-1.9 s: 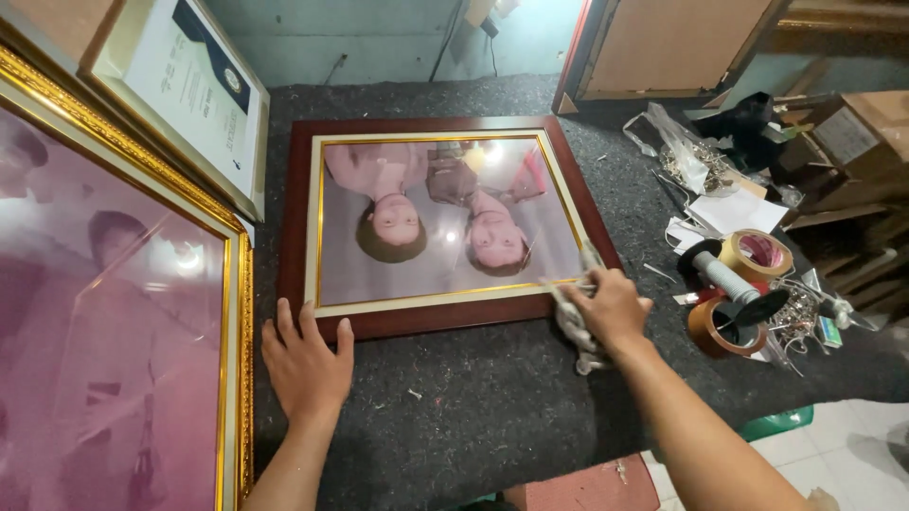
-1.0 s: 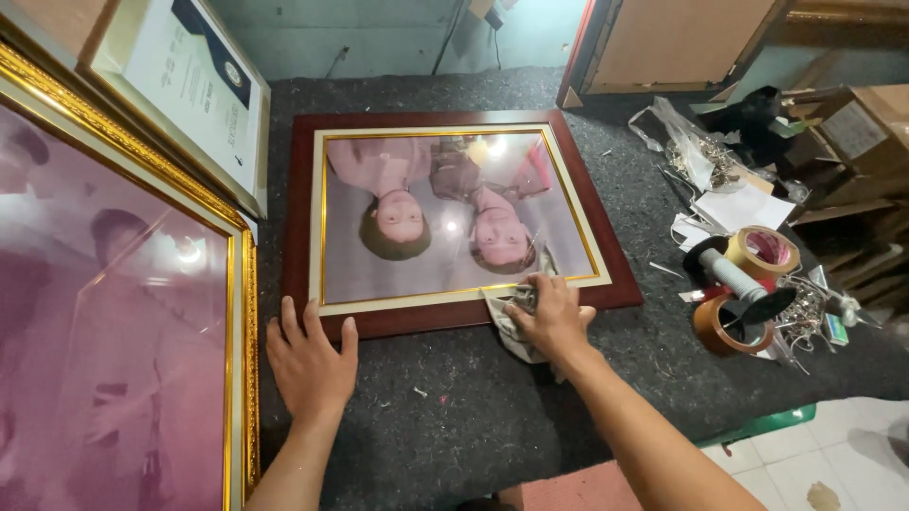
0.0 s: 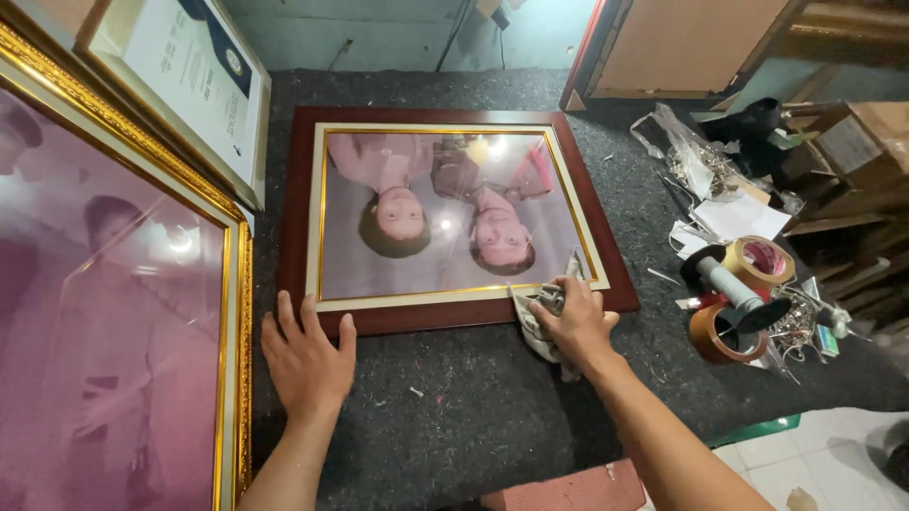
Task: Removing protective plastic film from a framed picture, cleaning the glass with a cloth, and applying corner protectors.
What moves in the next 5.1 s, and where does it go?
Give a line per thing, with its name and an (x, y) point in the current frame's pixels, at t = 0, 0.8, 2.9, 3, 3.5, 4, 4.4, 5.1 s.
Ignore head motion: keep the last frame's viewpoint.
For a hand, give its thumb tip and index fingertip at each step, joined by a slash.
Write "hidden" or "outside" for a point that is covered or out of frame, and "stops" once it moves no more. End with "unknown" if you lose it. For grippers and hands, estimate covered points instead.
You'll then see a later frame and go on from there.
grey-white cleaning cloth: (548, 318) (498, 309) (508, 135) (469, 137) (324, 184) (539, 168) (394, 243) (556, 236)
left hand: (346, 317)/(309, 296) (350, 320)/(310, 297) (392, 325)/(389, 313) (394, 320)/(392, 307) (420, 288)/(396, 284) (371, 306)/(326, 286) (356, 309)/(319, 291) (11, 334)/(106, 251)
right hand: (532, 306)/(554, 284) (491, 302)/(505, 290) (484, 106)/(497, 94) (442, 107)/(453, 92) (316, 190)/(303, 190) (494, 151)/(510, 154) (367, 263)/(364, 228) (525, 219)/(539, 198)

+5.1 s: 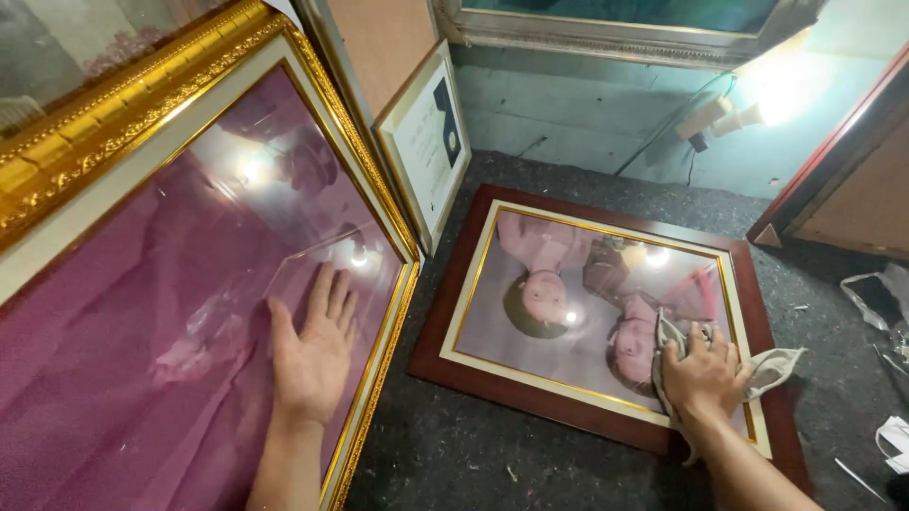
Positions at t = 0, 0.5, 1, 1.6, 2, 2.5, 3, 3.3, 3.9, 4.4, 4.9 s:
grey-white cleaning cloth: (703, 375) (700, 373) (701, 369) (716, 355) (492, 289) (714, 292) (484, 270) (633, 366) (737, 396) stops
left hand: (267, 301)/(331, 262) (355, 304)/(376, 276) (582, 323)/(566, 289) (489, 337)/(473, 303) (459, 332)/(447, 312) (464, 325)/(451, 308) (461, 322)/(448, 306) (461, 329)/(452, 312) (565, 322)/(544, 280) (571, 322)/(542, 280) (686, 370)/(653, 312)
right hand: (670, 344)/(693, 327) (666, 341)/(688, 324) (666, 339)/(686, 323) (687, 343)/(719, 319) (473, 295)/(481, 272) (681, 268)/(709, 263) (458, 258)/(474, 241) (606, 348)/(628, 323) (706, 375)/(737, 355) stops

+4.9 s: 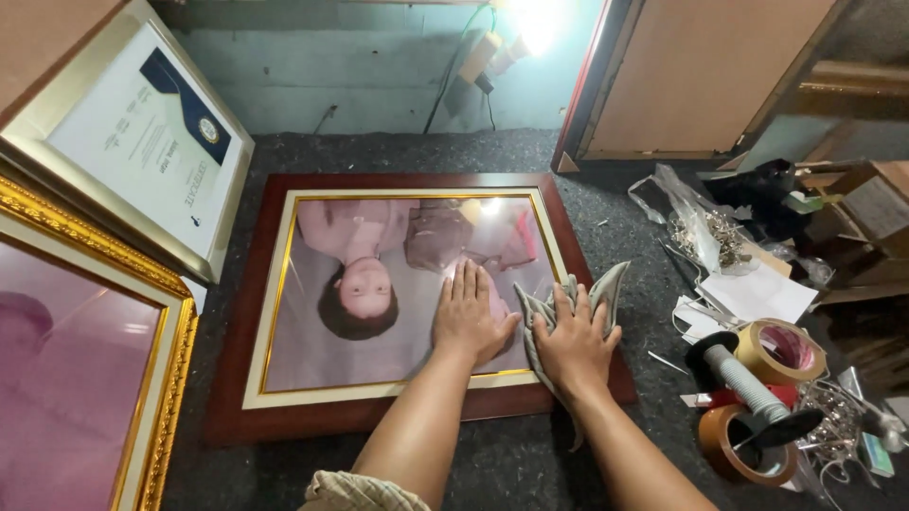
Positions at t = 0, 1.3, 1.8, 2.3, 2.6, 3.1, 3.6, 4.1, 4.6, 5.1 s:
grey-white cleaning cloth: (571, 326) (572, 327) (308, 300) (421, 215) (285, 290) (527, 314) (495, 424) (315, 372) (553, 285) (367, 284)
left hand: (522, 320)/(481, 271) (367, 324)/(331, 284) (240, 381)/(213, 349) (239, 374)/(213, 348) (227, 375)/(210, 348) (240, 373)/(215, 354) (229, 379)/(212, 358) (230, 384)/(211, 358) (236, 376)/(216, 350) (239, 375)/(221, 347)
right hand: (538, 319)/(558, 290) (540, 319)/(563, 290) (279, 317)/(284, 280) (375, 184)/(424, 181) (233, 305)/(255, 265) (481, 297)/(511, 272) (486, 389)/(486, 350) (294, 396)/(299, 358) (524, 261)/(550, 240) (347, 265)/(333, 232)

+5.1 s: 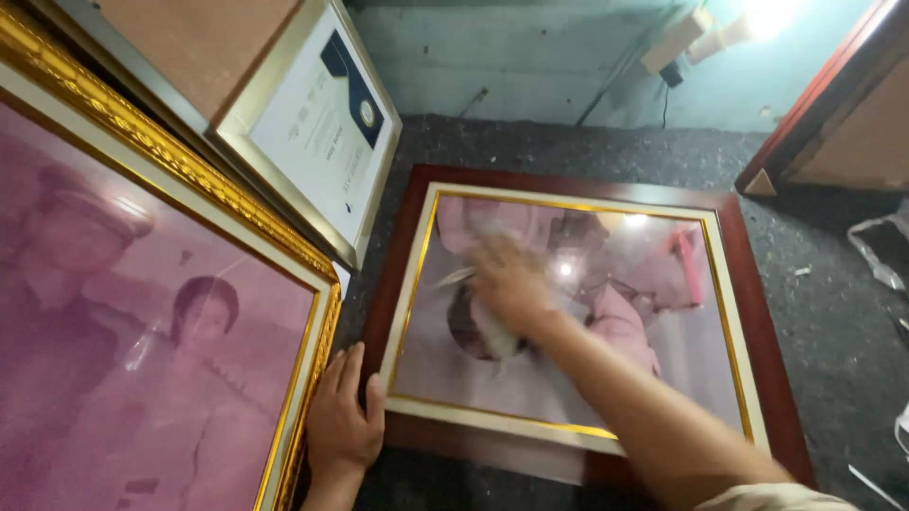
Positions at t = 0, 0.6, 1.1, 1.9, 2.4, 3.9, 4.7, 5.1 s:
dark red wooden framed couple portrait: (568, 315) (568, 315) (568, 315) (568, 315) (568, 315) (615, 258) (682, 319) outside
grey-white cleaning cloth: (497, 301) (577, 393) (785, 500) outside stops
left hand: (373, 379)/(360, 345) (368, 382)/(354, 350) (362, 389)/(347, 354) (711, 505)/outside (815, 362)/(775, 389) outside/(872, 42) outside unknown
right hand: (483, 282)/(473, 242) (498, 411)/(487, 381) outside/(698, 478) outside outside outside/(884, 231) outside outside

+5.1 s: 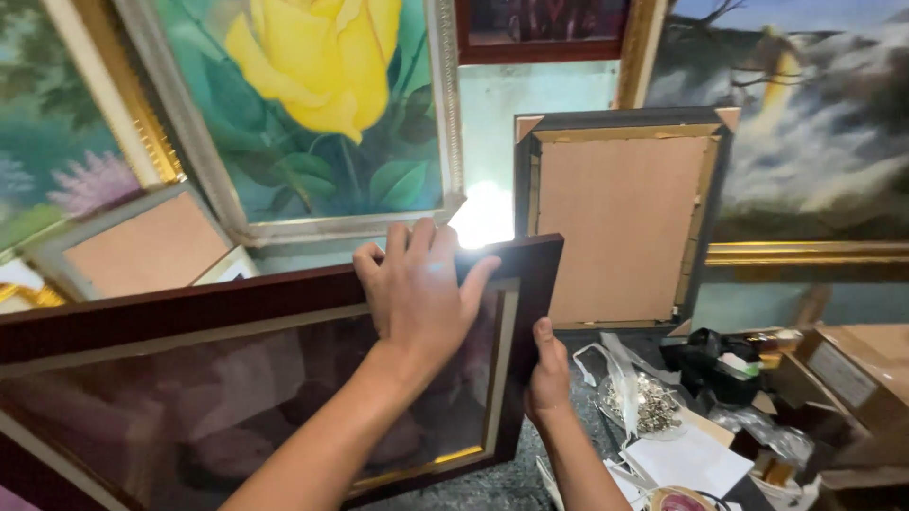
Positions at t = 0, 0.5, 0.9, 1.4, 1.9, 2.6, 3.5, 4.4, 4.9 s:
dark red wooden framed couple portrait: (277, 409) outside outside outside outside outside outside outside outside
grey-white cleaning cloth: outside outside outside outside outside outside (407, 400) (436, 391) (442, 417)
left hand: (492, 265)/(450, 247) (447, 285)/(406, 292) (360, 311)/(313, 316) (392, 278)/(339, 274) (352, 287)/(324, 290) (366, 250)/(324, 297) (357, 257)/(343, 282) (350, 259)/(331, 289) (343, 263)/(327, 292)
right hand: (545, 318)/(524, 338) (470, 329)/(451, 336) (396, 341)/(401, 373) (391, 341)/(406, 370) (459, 401)/(451, 391) outside/(584, 497) (375, 291)/(380, 276) (368, 284)/(368, 276) (364, 301)/(362, 296)

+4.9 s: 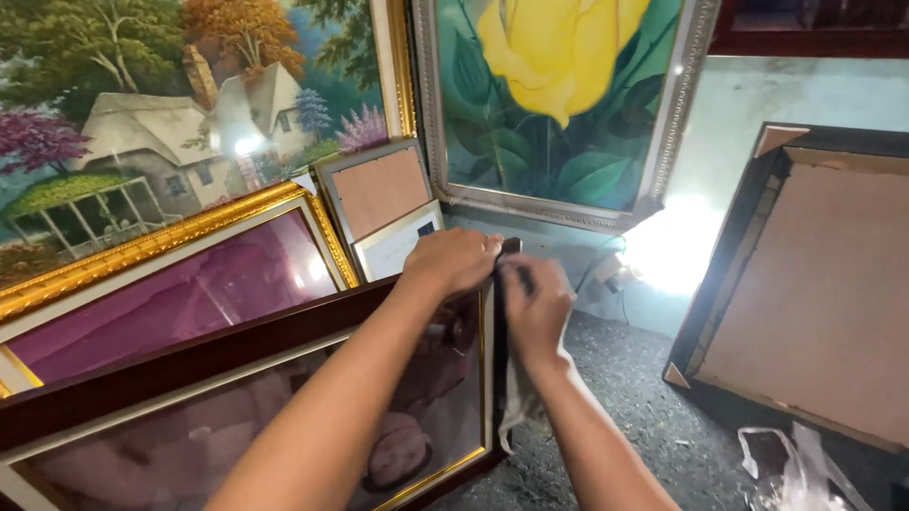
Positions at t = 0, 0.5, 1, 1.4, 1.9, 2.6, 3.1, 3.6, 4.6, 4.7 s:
dark red wooden framed couple portrait: (277, 433) (301, 415) (360, 391) (362, 401) (365, 407) (345, 435) (324, 472) (290, 507) (287, 485) (289, 485)
grey-white cleaning cloth: (520, 395) outside outside outside outside outside outside outside hidden hidden
white paper corner protector: hidden hidden hidden hidden hidden (644, 412) (559, 293) (531, 302) (510, 294) (509, 292)
left hand: (494, 233)/(476, 254) (494, 262)/(466, 255) (502, 243)/(458, 234) (508, 255)/(445, 264) (516, 257)/(457, 255) (525, 303)/(502, 284) (547, 336)/(536, 292) (529, 317)/(487, 320) (519, 305)/(471, 311) (518, 305)/(475, 310)
right hand: (502, 273)/(502, 267) (603, 461)/(598, 443) outside outside outside (661, 409)/(662, 417) (578, 316)/(576, 319) (542, 318)/(540, 303) (519, 334)/(535, 293) (524, 321)/(527, 291)

